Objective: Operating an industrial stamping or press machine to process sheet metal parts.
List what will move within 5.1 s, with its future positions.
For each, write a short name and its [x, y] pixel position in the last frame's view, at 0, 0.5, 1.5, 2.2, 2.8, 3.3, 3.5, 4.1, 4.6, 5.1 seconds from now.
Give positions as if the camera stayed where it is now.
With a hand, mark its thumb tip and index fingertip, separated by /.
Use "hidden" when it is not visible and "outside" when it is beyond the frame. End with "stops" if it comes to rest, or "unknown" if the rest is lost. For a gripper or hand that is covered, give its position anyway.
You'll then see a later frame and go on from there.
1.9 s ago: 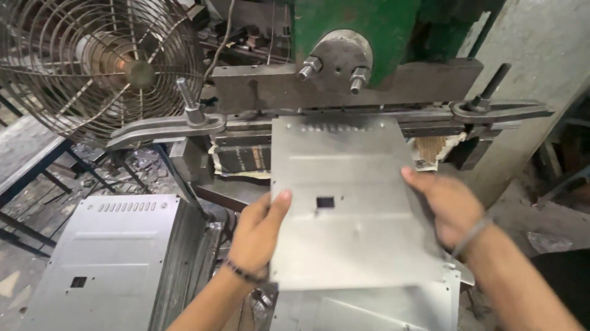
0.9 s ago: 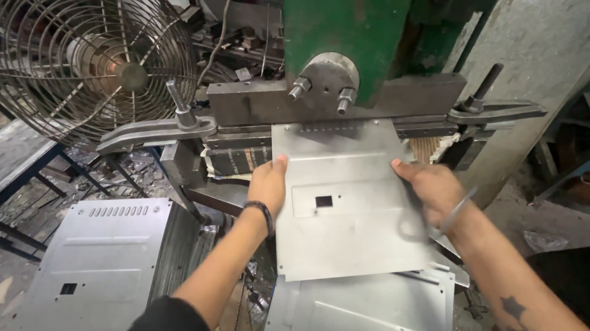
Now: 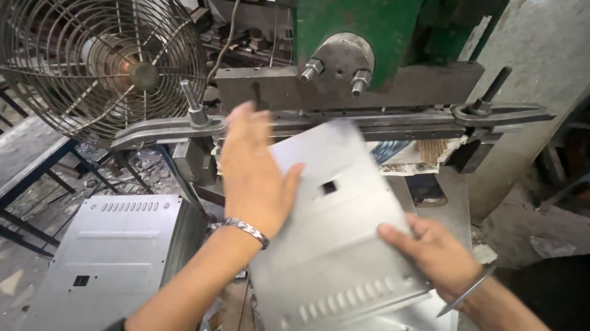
vented sheet metal panel: [334, 225] [358, 189] [360, 187] [367, 240] [362, 312] [355, 314] [353, 310] stops
stack of flanged metal panels: [406, 320] [406, 320] [406, 320] [406, 320] [363, 302] [359, 298] [359, 302] [359, 305] [355, 304] [354, 307]
left hand: [313, 189]/[291, 152] [296, 158]/[296, 179] [295, 156]/[299, 175] [294, 206]/[297, 212] [309, 263]/[304, 259] [307, 293]/[289, 277] [307, 270]/[288, 260] [307, 280]/[282, 263] [318, 239]/[297, 244] [316, 248]/[289, 244]
right hand: [370, 241]/[368, 243] [416, 200]/[401, 209] [412, 163]/[407, 167] [425, 201]/[421, 204] [426, 277]/[408, 292] [407, 279]/[420, 289] [403, 271]/[406, 290] [406, 277]/[409, 298] [402, 269]/[411, 292] [400, 271]/[409, 294]

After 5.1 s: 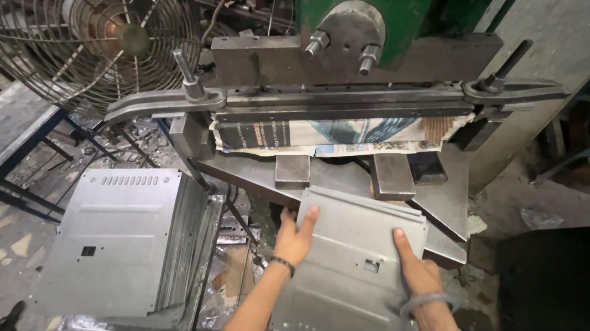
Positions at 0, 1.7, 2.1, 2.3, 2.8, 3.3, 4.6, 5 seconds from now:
vented sheet metal panel: [350, 270] [338, 277] stops
vented sheet metal panel: [114, 239] [114, 239] [101, 234] [104, 242] [216, 249] [362, 165] [364, 221] [357, 181]
stack of flanged metal panels: [352, 267] [324, 232] [324, 232] [324, 232] [324, 232] hidden hidden hidden
left hand: [315, 211]/[288, 207] [77, 283]/[54, 315] [56, 257]/[33, 273] [107, 270]/[52, 287] [164, 282]/[150, 278] [309, 135]/[311, 145] [308, 220]/[297, 201] [300, 147]/[266, 142]

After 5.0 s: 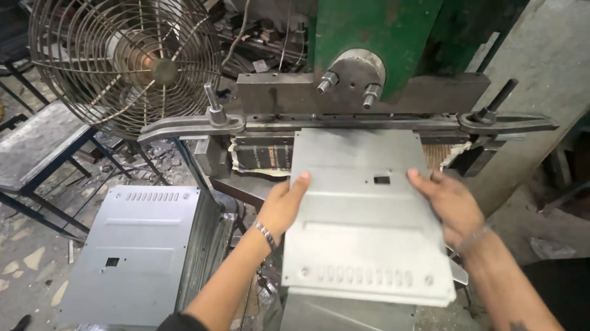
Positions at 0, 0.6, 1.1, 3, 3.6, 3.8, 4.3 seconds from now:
vented sheet metal panel: [364, 211] [363, 192] [366, 191] [361, 293] stops
vented sheet metal panel: [136, 252] [136, 252] [136, 252] hidden [365, 192] [366, 189] [366, 195]
left hand: [309, 176]/[278, 170] [308, 157]/[312, 172] [308, 158]/[313, 170] unknown
right hand: [408, 176]/[400, 174] [401, 152]/[398, 160] [404, 153]/[401, 160] [327, 290]/[351, 258] [416, 173]/[410, 182] stops

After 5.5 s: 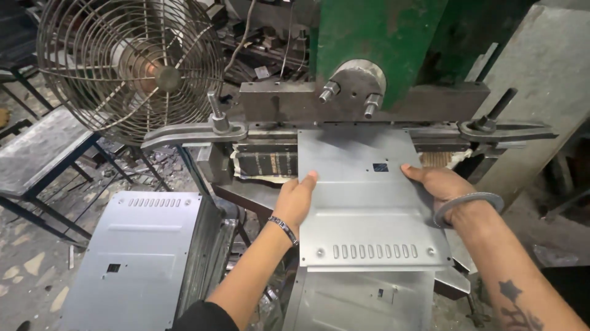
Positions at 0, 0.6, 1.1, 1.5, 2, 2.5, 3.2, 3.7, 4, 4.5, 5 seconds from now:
vented sheet metal panel: [367, 197] [369, 197] [370, 205] [362, 278] [357, 286] [359, 291] [349, 290] [331, 263] stops
vented sheet metal panel: [138, 257] [138, 257] [138, 257] [138, 257] [138, 257] [138, 257] [138, 257] [144, 256] [150, 306] [227, 261] [114, 294]
left hand: [312, 173]/[317, 185] [312, 173]/[319, 180] [309, 182]/[309, 183] [312, 273]/[294, 245] [307, 261]/[298, 255] [311, 254]/[314, 263] [308, 257]/[307, 261] [86, 239]/[71, 249] [90, 321]/outside [154, 271]/[172, 276] [124, 264]/[84, 262]
right hand: [404, 167]/[401, 176] [404, 167]/[398, 175] [414, 176]/[405, 183] [403, 286]/[443, 267] [402, 288]/[418, 296] [405, 278]/[404, 292] [404, 282]/[409, 287] unknown

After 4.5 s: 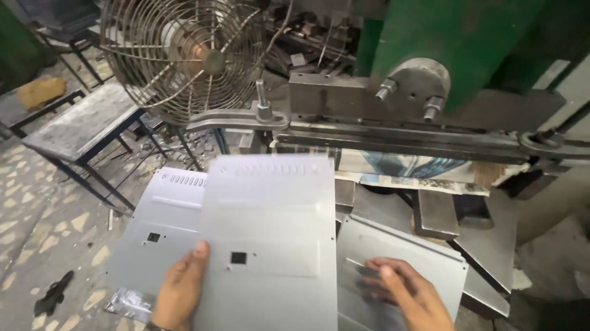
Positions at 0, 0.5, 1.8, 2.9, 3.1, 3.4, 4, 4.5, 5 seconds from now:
vented sheet metal panel: [269, 246] [163, 260] [179, 230] [197, 253] [198, 239] [201, 210] [164, 240] [243, 219] [426, 208]
left hand: [198, 245]/[212, 251] [170, 233]/[135, 227] [205, 220]/[180, 204] [221, 237]/[199, 215] [232, 224]/[213, 201] [212, 197]/[193, 177] [142, 242]/[98, 270] [181, 221]/[189, 229] [361, 179]/[363, 194]
right hand: [392, 267]/[379, 264] [377, 269]/[370, 268] [328, 240]/[319, 235] [266, 269]/[260, 265] [253, 270]/[249, 261] [270, 220]/[276, 200] [343, 278]/[343, 267] [367, 261]/[347, 257] [473, 183]/[461, 191]

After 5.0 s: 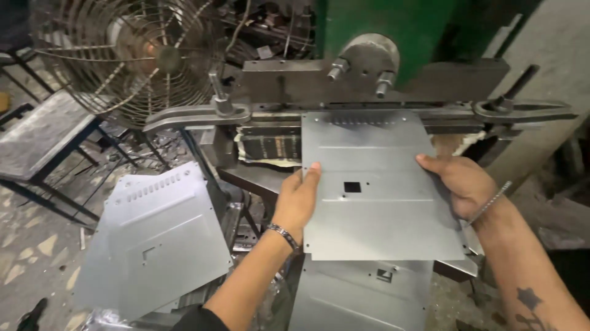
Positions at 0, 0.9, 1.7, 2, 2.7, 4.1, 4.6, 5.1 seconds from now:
vented sheet metal panel: [373, 184] [369, 186] [363, 236] [369, 180] [372, 180] [361, 272] [366, 290] [366, 290]
vented sheet metal panel: [155, 241] [155, 241] [155, 241] [155, 241] [155, 241] hidden [381, 186] [383, 182]
left hand: [318, 165]/[324, 180] [317, 168]/[321, 177] [325, 180]/[305, 143] [316, 141]/[314, 148] [315, 139]/[315, 151] unknown
right hand: [423, 156]/[414, 165] [420, 156]/[413, 165] [385, 195]/[380, 195] [412, 136]/[406, 143] [409, 135]/[406, 145] [406, 212]/[395, 214] [421, 157]/[409, 166] [420, 152]/[412, 161]

